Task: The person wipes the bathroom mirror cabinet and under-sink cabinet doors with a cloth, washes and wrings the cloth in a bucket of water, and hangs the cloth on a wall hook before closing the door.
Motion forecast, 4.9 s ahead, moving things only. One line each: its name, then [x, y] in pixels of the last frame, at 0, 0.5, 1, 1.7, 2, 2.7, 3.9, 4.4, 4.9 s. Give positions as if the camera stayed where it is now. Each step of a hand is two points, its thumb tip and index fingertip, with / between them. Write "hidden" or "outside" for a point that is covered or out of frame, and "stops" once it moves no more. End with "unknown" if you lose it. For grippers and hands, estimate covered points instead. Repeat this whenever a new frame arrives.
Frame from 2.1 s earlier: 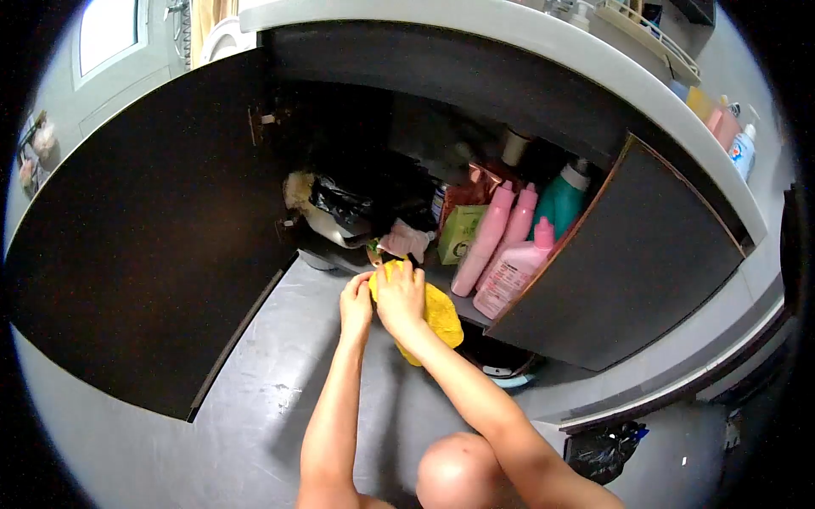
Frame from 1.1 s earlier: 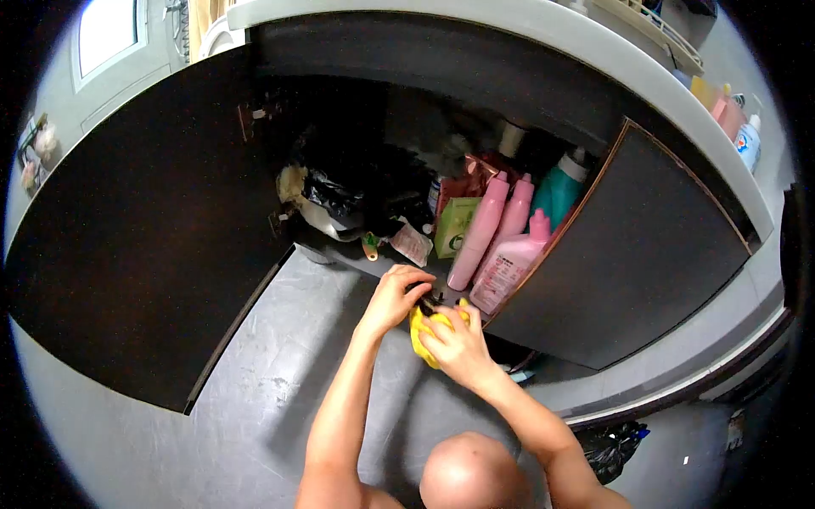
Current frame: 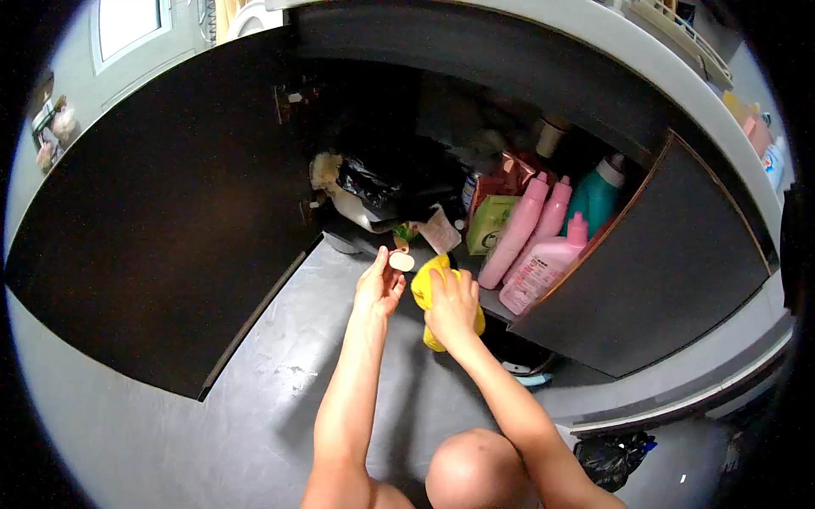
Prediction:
yellow cleaning cloth: [441, 298] [447, 312] [440, 322] [442, 331] [429, 307] [364, 272] [391, 350] [373, 387] [374, 387]
small white oval piece: [401, 261] [360, 248] hidden hidden hidden hidden hidden hidden hidden
left hand: [381, 247]/[393, 252] [358, 247]/[362, 248] [459, 271]/[455, 265] [452, 257]/[450, 253] [359, 248]/[359, 248] [307, 251]/[305, 250] [291, 306]/[291, 300] [252, 327]/[246, 319] [239, 319]/[236, 313]
right hand: [434, 302]/[435, 271] [436, 302]/[436, 275] [443, 319]/[441, 294] [438, 325]/[440, 301] [435, 314]/[429, 280] [361, 271]/[356, 241] [405, 346]/[390, 322] [391, 369]/[370, 352] [394, 370]/[375, 352]

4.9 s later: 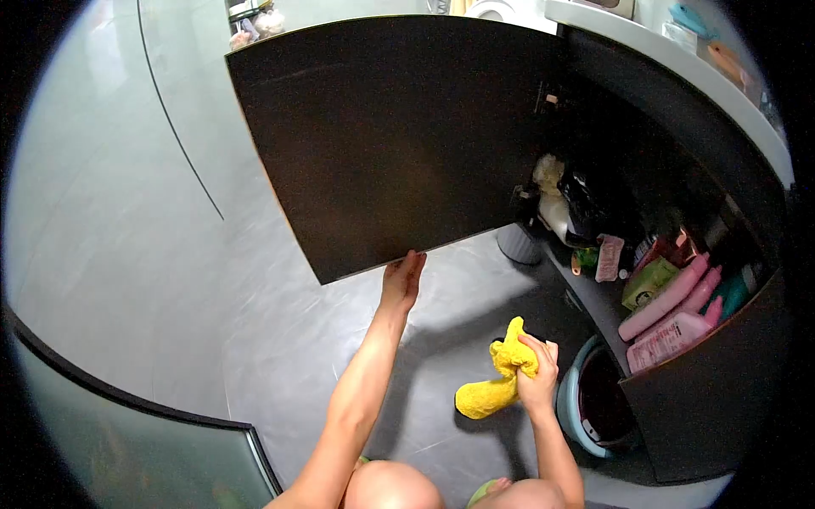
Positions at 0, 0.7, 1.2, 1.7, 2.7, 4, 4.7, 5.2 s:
yellow cleaning cloth: [500, 370] [458, 267] [446, 273] [455, 271] [516, 231] [496, 101] [532, 95] [269, 153]
left hand: [410, 254]/[409, 247] [407, 258]/[403, 249] [402, 260]/[402, 254] [401, 258]/[402, 253] [284, 255]/[267, 248] [261, 190]/[278, 170] [263, 188]/[278, 172] [216, 220]/[264, 183]
right hand: [525, 364]/[523, 339] [483, 248]/[481, 240] [477, 235]/[457, 234] [482, 233]/[466, 228] [551, 201]/[546, 193] [520, 43]/[554, 33] [535, 31]/[559, 22] [222, 182]/[188, 151]

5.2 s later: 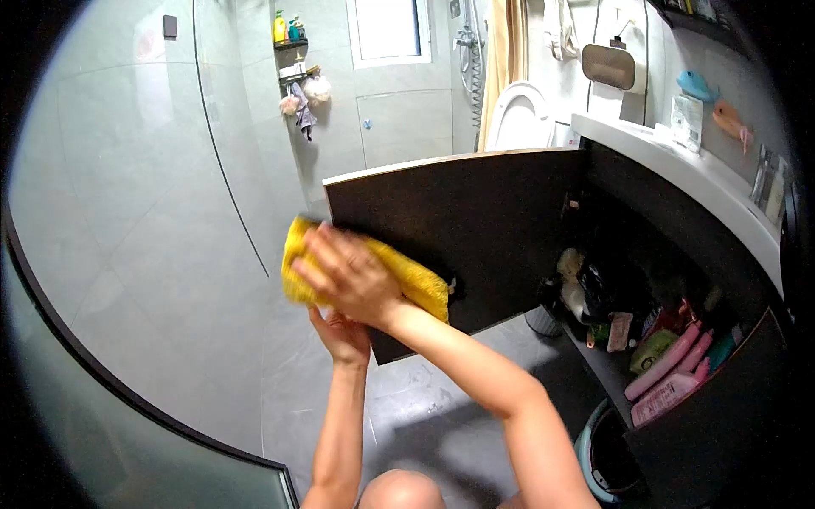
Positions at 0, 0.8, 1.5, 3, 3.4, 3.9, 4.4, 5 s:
yellow cleaning cloth: [363, 267] [388, 304] [390, 313] [485, 300] [480, 291] [521, 201] [368, 232] [460, 329]
left hand: [304, 303]/[344, 276] [351, 302]/[356, 286] [350, 300]/[358, 282] [361, 346]/[354, 337] [397, 350]/[389, 336] [359, 345]/[378, 337] [368, 342]/[380, 333] [359, 343]/[381, 338]
right hand: [320, 281]/[300, 259] [370, 313]/[353, 304] [382, 308]/[396, 280] [487, 282]/[516, 264] [485, 266]/[513, 241] [518, 155]/[542, 134] [324, 256]/[306, 232] [456, 328]/[450, 310]

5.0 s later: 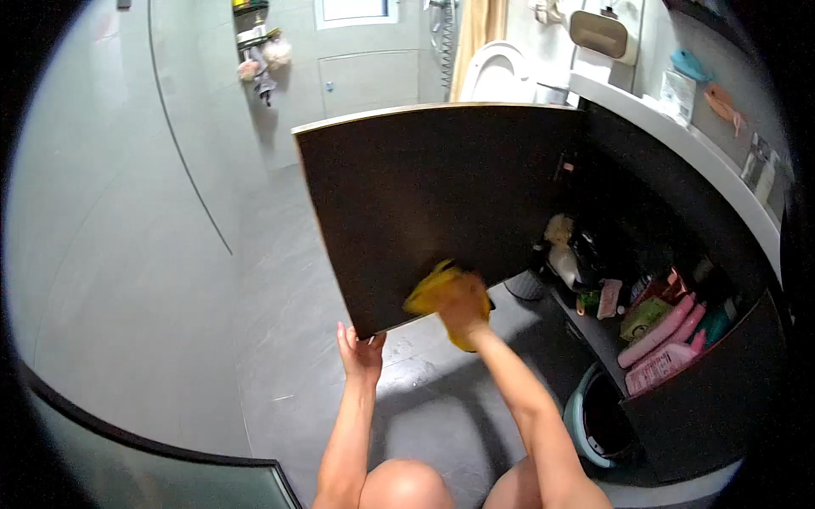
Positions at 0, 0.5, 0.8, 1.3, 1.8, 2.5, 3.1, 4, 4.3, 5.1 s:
yellow cleaning cloth: [446, 300] [462, 324] [526, 381] [652, 436] [691, 419] hidden hidden hidden hidden hidden
dark gray cabinet door: [433, 206] [435, 214] [490, 262] [622, 270] [626, 272] [621, 262] stops
left hand: [339, 324]/[362, 317] [362, 345]/[375, 338] [439, 412]/[451, 391] [605, 381]/[570, 363] [616, 369]/[584, 357] [762, 313]/[766, 279] unknown
right hand: [442, 299]/[434, 281] [493, 290]/[506, 280] [544, 350]/[544, 329] [662, 431]/[671, 414] [694, 436]/[712, 427] unknown

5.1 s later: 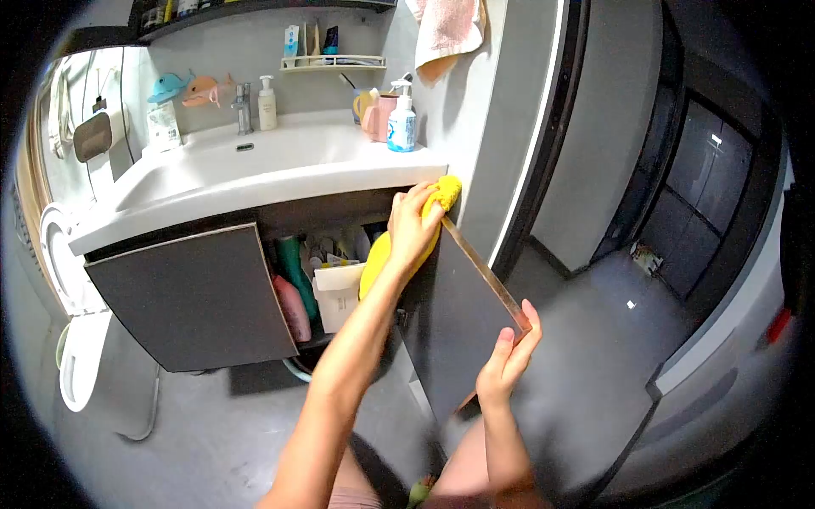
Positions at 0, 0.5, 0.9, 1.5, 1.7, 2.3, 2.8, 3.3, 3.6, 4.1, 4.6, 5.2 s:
yellow cleaning cloth: [405, 235] [434, 252] [479, 301] [453, 282] [443, 279] [429, 270] [434, 292] [455, 372] [414, 317] [424, 354] [422, 374] [430, 399]
dark gray cabinet door: [461, 312] [474, 328] [451, 296] [485, 324] [480, 329] [474, 316] [481, 318] [453, 294] [480, 297] [471, 299] [466, 306] [467, 305]
left hand: [438, 204]/[435, 188] [453, 237]/[445, 223] [497, 282]/[486, 259] [478, 254]/[468, 236] [463, 250]/[449, 235] [429, 224]/[411, 209] [453, 264]/[436, 241] [476, 369]/[460, 343] [417, 287]/[406, 280] [442, 338]/[428, 322] [412, 337]/[406, 337] [431, 370]/[427, 365]
right hand: [508, 329]/[525, 302] [538, 335]/[526, 297] [547, 325]/[527, 289] [547, 322]/[525, 288] [535, 329]/[516, 297] [505, 332]/[552, 308] [523, 346]/[554, 320] [502, 353]/[547, 328] [521, 347]/[558, 323] [512, 353]/[550, 331] [500, 357]/[541, 335] [510, 361]/[525, 333]

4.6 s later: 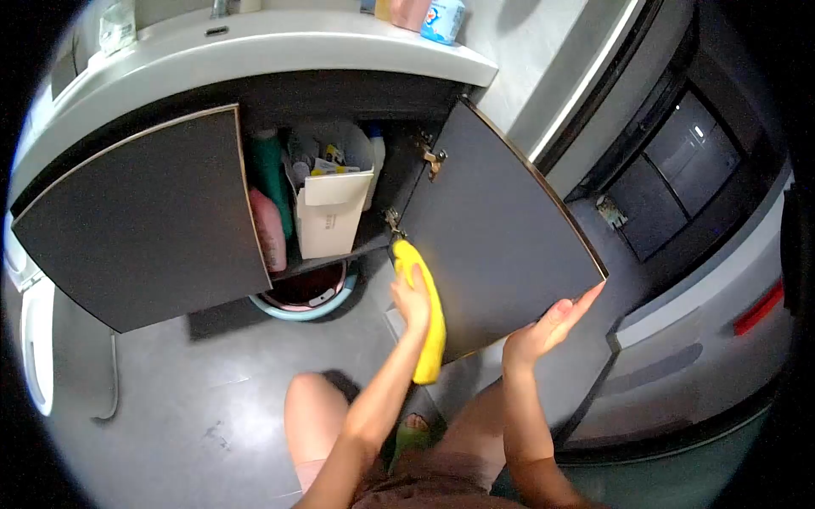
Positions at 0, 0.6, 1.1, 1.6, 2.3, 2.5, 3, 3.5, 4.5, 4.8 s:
yellow cleaning cloth: [423, 309] [446, 343] [358, 269] [285, 247] [481, 182] [450, 134] [432, 162] [340, 159] [269, 199] [280, 218]
dark gray cabinet door: [499, 235] [489, 232] [410, 196] [398, 204] [351, 209] [350, 218] [339, 217] [373, 183] [360, 160] [360, 160]
left hand: [414, 265]/[402, 264] [449, 309]/[441, 302] [366, 185]/[382, 181] [238, 194]/[269, 174] [294, 208]/[283, 189] [291, 217]/[282, 196] [292, 211]/[282, 185] [266, 185]/[258, 168] [236, 273]/[195, 257] [237, 308]/[212, 292]
right hand: [569, 303]/[597, 281] [564, 306]/[571, 275] [387, 306]/[412, 223] [306, 316]/[363, 188] [513, 136]/[532, 93] [447, 117]/[441, 93] [428, 95]/[427, 97] [288, 179]/[299, 134] [219, 225]/[185, 218] [244, 246]/[219, 254]

